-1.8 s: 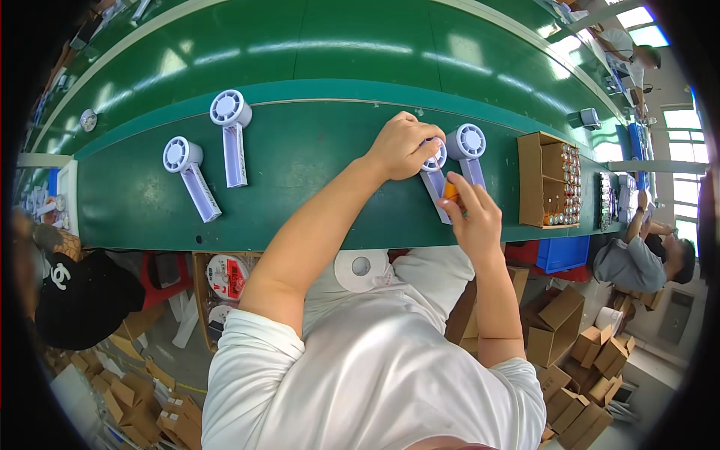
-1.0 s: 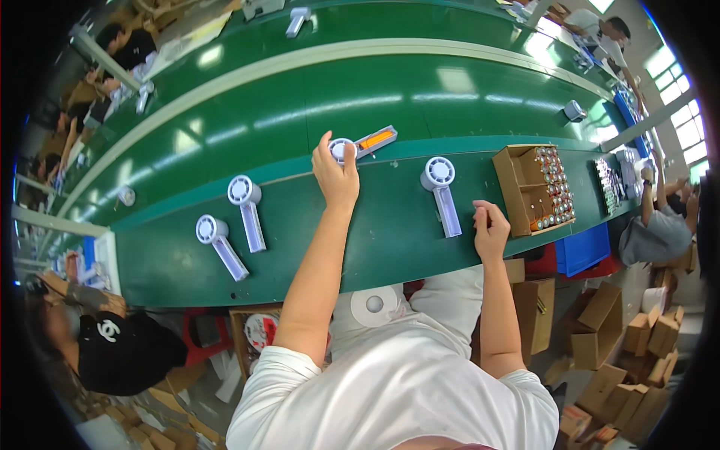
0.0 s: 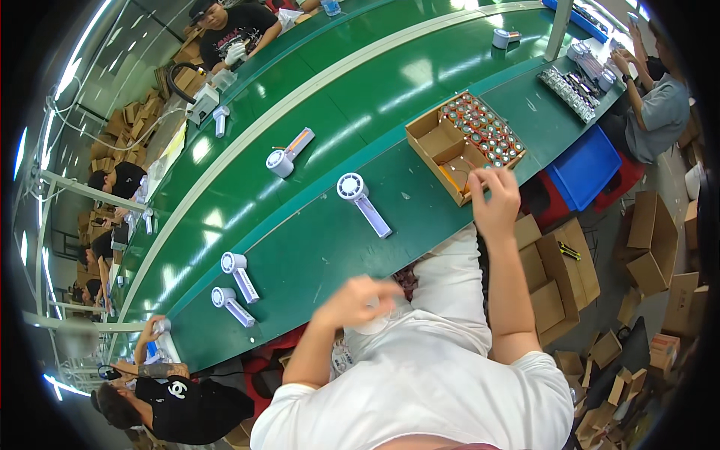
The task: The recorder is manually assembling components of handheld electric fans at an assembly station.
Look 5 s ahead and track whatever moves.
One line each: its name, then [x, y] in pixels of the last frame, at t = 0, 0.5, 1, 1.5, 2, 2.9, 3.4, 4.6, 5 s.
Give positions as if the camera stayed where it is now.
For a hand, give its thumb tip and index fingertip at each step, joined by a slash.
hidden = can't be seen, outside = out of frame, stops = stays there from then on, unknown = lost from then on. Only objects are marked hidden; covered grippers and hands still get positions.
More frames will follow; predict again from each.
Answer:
orange cylindrical battery: hidden [447, 151] [414, 218] [422, 226] [388, 338] [402, 295] [383, 302] [400, 281] [428, 201]
white foam tape roll: [371, 312] [368, 315] [379, 324] [343, 304] [350, 299] [345, 291] [349, 294] [364, 304] [377, 318]
left hand: [388, 297]/[391, 287] [394, 326]/[378, 304] [385, 339]/[375, 303] [356, 318]/[323, 288] [366, 318]/[333, 276] [364, 309]/[327, 269] [379, 312]/[345, 280] [387, 327]/[381, 295] [395, 342]/[393, 315]
right hand: [469, 180]/[472, 176] [463, 151]/[464, 147] [410, 202]/[408, 194] [405, 240]/[411, 220] [373, 330]/[374, 328] [397, 300]/[392, 277] [380, 308]/[381, 285] [395, 284]/[407, 266] [432, 199]/[423, 190]

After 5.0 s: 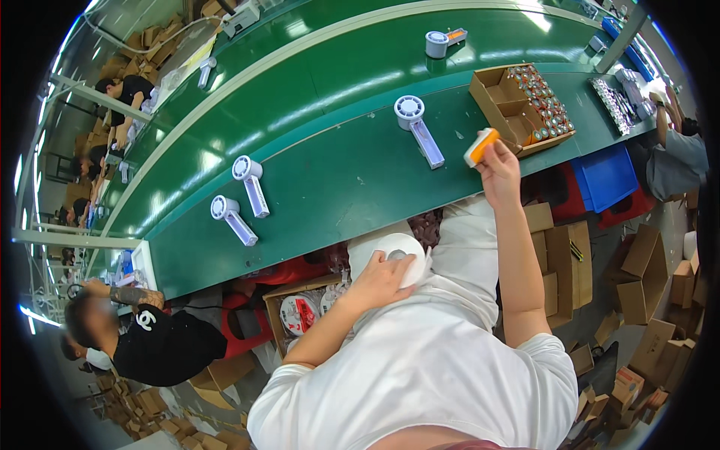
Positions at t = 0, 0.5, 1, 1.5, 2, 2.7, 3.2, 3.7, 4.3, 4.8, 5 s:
lavender handheld fan housing: [419, 128] [419, 128] [424, 130] [422, 129] [411, 125] [394, 110] [396, 73] [384, 45] [422, 42] stops
orange cylindrical battery: [484, 146] [475, 152] [481, 156] [466, 146] [402, 113] [382, 108] [406, 58] [399, 38] [436, 36] stops
left hand: [411, 291]/[416, 259] [410, 206]/[412, 197] [414, 140]/[415, 131] [421, 109]/[418, 98] [417, 108]/[420, 103] [411, 102]/[404, 93] [403, 109]/[389, 84] [381, 79]/[361, 53] [419, 256]/[419, 245] [412, 268]/[404, 243] [414, 270]/[405, 240]
right hand: [490, 144]/[479, 135] [465, 152]/[456, 138] [466, 154]/[458, 141] [467, 158]/[461, 143] [444, 153]/[449, 130] [451, 146]/[445, 130] [465, 134]/[466, 135] [459, 134]/[461, 135] [528, 128]/[533, 124] [470, 148]/[468, 146] [452, 153]/[453, 149]

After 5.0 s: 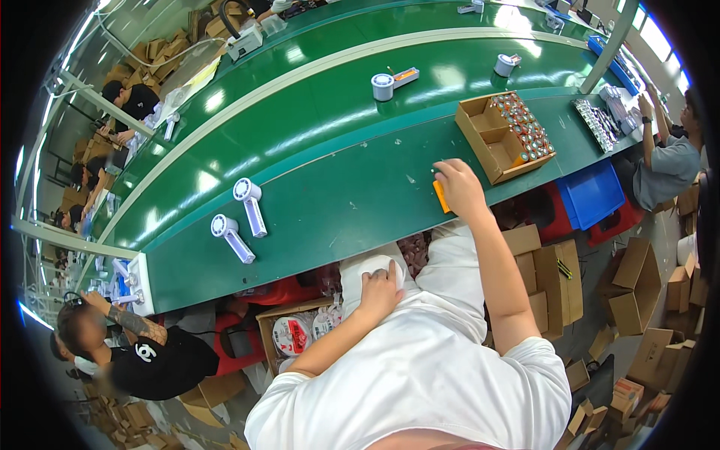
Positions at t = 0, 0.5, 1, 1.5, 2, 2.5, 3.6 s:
orange cylindrical battery: [442, 196] [442, 189] [416, 261] [422, 275] [415, 278] [417, 246] [460, 202]
white foam tape roll: [380, 276] [370, 246] [373, 235] [387, 253] [379, 243] [365, 232] [390, 249]
left hand: [403, 292]/[394, 263] [387, 267]/[356, 227] [391, 260]/[355, 217] [356, 260]/[371, 212] [343, 240]/[368, 209] [389, 254]/[353, 212] [419, 284]/[412, 241]
right hand: [437, 180]/[438, 176] [432, 193]/[436, 179] [399, 261]/[403, 256] [418, 273]/[403, 276] [414, 282]/[402, 288] [413, 249]/[413, 227] [468, 196]/[470, 190]

